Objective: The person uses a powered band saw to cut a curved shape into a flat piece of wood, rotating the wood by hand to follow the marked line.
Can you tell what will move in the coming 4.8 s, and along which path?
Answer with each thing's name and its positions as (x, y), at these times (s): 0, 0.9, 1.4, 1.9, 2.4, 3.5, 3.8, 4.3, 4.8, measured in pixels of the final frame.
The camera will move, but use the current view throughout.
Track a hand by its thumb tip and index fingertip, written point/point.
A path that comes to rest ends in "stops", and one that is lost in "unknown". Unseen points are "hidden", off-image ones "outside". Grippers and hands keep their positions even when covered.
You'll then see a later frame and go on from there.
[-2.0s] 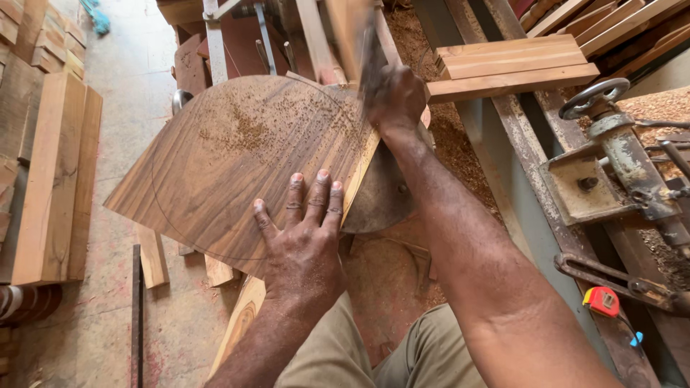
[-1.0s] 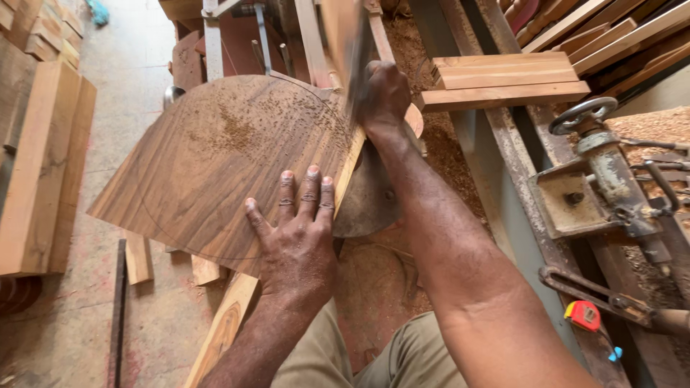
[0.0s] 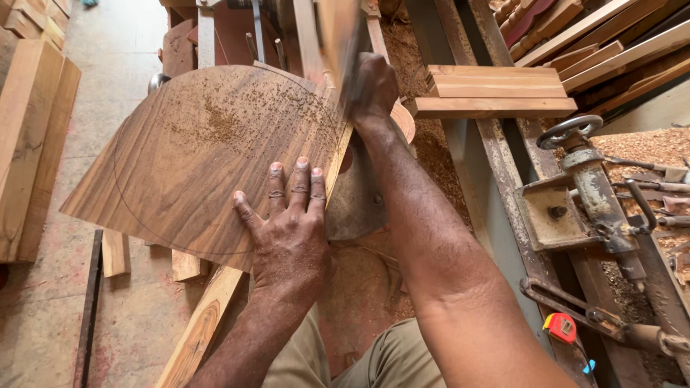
rounded dark wooden board: (216, 160) (215, 164) (215, 164) (216, 168) (219, 174) (214, 154) stops
left hand: (312, 240)/(316, 168) (322, 231)/(312, 164) (333, 203)/(310, 160) (327, 209)/(306, 161) (309, 183)/(301, 178) (338, 94)/(290, 95) (308, 84)/(296, 81) (334, 83)/(283, 87) (324, 77)/(283, 85)
right hand: (359, 53)/(352, 77) (355, 55)/(355, 54) (350, 56)/(357, 50) (335, 50)/(356, 44) (350, 53)/(360, 51) (333, 209)/(355, 180) (335, 218)/(355, 179) (337, 227)/(358, 178) (340, 226)/(360, 176)

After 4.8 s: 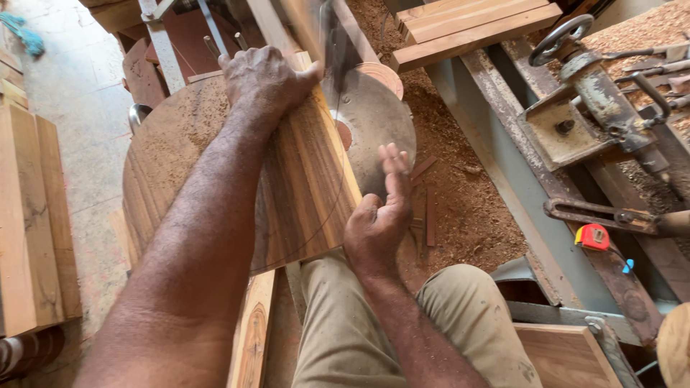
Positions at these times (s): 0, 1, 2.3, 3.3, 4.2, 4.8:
rounded dark wooden board: (239, 172) (232, 170) (225, 174) (229, 179) (226, 179) (237, 185)
left hand: (313, 66)/(276, 86) (310, 64)/(265, 86) (296, 61)/(252, 78) (284, 62)/(240, 73) (269, 59)/(231, 77) (265, 57)/(223, 75)
right hand: (378, 200)/(383, 148) (374, 194)/(375, 145) (376, 187)/(374, 138) (377, 172)/(372, 130) (373, 160)/(365, 125) (379, 149)/(367, 120)

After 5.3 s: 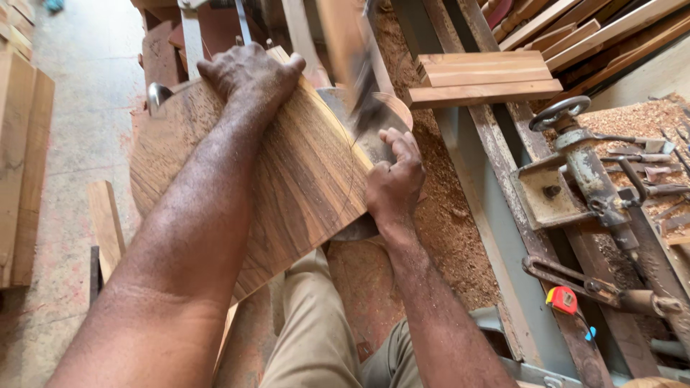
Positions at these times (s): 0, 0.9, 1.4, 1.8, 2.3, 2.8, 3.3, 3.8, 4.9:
rounded dark wooden board: (250, 178) (263, 177) (269, 173) (250, 166) (253, 164) (257, 166) (255, 168) (254, 175) (243, 161)
curved wood offcut: hidden (325, 59) (238, 9) (156, 364) (344, 262) hidden hidden hidden hidden
left hand: (295, 59)/(252, 73) (327, 40)/(322, 25) (256, 23)/outside (129, 360)/outside (333, 264)/(332, 268) (338, 206)/(343, 204) (174, 264)/(194, 258) (195, 204)/(200, 197) (193, 199)/(194, 198)
right hand: (392, 166)/(384, 134) (395, 159)/(386, 129) (393, 150)/(386, 129) (374, 138)/(363, 135) (387, 148)/(371, 139) (395, 151)/(380, 143) (391, 146)/(379, 132) (386, 156)/(387, 131) (386, 133)/(380, 116)

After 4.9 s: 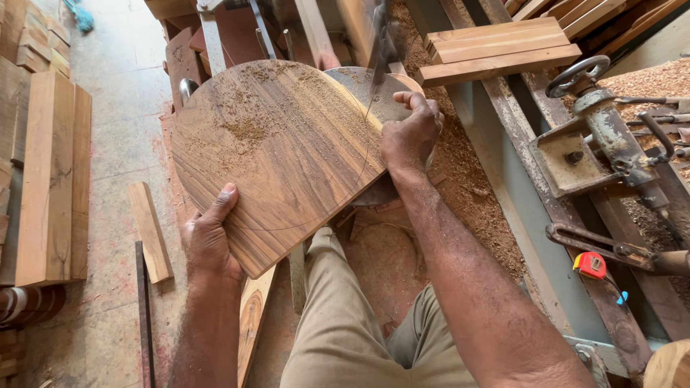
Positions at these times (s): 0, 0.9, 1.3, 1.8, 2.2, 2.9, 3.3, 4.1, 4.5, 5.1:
rounded dark wooden board: (272, 153) (270, 150) (267, 153) (268, 155) (267, 150) (265, 151) (262, 150) (258, 152) (255, 151) (254, 158)
left hand: (230, 189)/(229, 191) (230, 189)/(227, 189) (229, 191)/(223, 190) (234, 194)/(225, 190) (239, 198)/(229, 198) (238, 196)/(227, 191) (240, 196)/(227, 189) (241, 199)/(230, 194) (242, 199)/(230, 195) (249, 206)/(244, 207)
right hand: (405, 118)/(398, 102) (399, 113)/(393, 95) (400, 99)/(391, 94) (399, 106)/(390, 90) (395, 82)/(384, 78) (391, 91)/(385, 77) (391, 86)/(385, 75) (390, 70)/(387, 77) unknown

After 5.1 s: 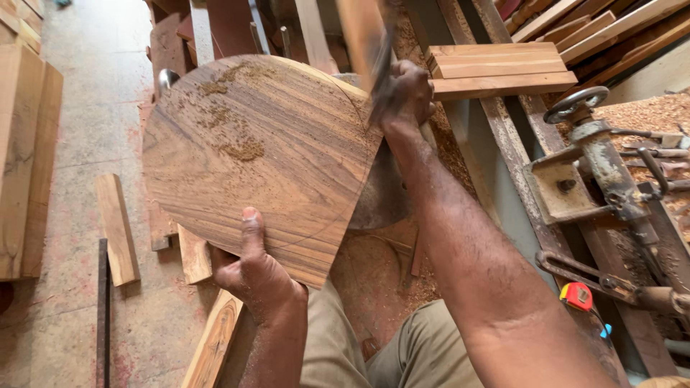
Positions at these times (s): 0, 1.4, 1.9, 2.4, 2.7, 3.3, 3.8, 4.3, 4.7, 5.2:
rounded dark wooden board: (257, 160) (258, 159) (264, 158) (263, 158) (266, 156) (271, 160) (291, 152) (317, 155) (318, 139) (319, 132)
curved wood offcut: hidden hidden hidden hidden hidden (350, 78) (359, 79) (409, 82) (440, 237) hidden
left hand: (250, 214)/(243, 214) (265, 213)/(235, 212) (275, 209)/(271, 208) (284, 211)/(261, 212) (293, 210)/(283, 212) (301, 210)/(302, 215) (313, 205)/(294, 216) (330, 204)/(328, 216) (332, 195)/(317, 201) (328, 187)/(318, 199)
right hand: (400, 60)/(388, 78) (382, 48)/(377, 63) (375, 43)/(371, 58) (368, 43)/(366, 57) (362, 40)/(361, 55) (358, 39)/(358, 54) (376, 68)/(372, 84) (409, 91)/(414, 82) (451, 242)/(446, 245) (436, 178)/(425, 177)

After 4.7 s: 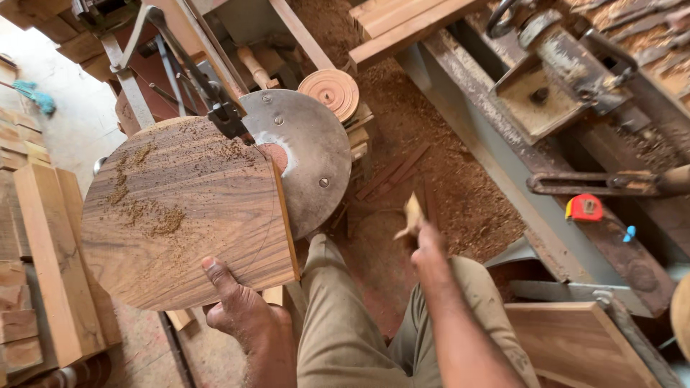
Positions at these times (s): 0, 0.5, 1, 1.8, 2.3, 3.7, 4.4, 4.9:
rounded dark wooden board: (185, 213) (188, 206) (188, 222) (185, 225) (174, 230) (170, 232) (172, 233) (177, 232)
left hand: (209, 262)/(220, 261) (205, 255)/(221, 258) (218, 260)/(245, 260) (231, 120)/(205, 145) (219, 120)/(197, 151) (203, 116)/(185, 145) (197, 117)/(178, 139) (190, 120)/(172, 141)
right hand: (423, 218)/(422, 221) (355, 178)/(350, 177) (273, 228)/(282, 210) (271, 226)/(277, 225) (262, 225)/(264, 226) (256, 219)/(260, 224) (258, 212)/(261, 220) (261, 204)/(264, 216)

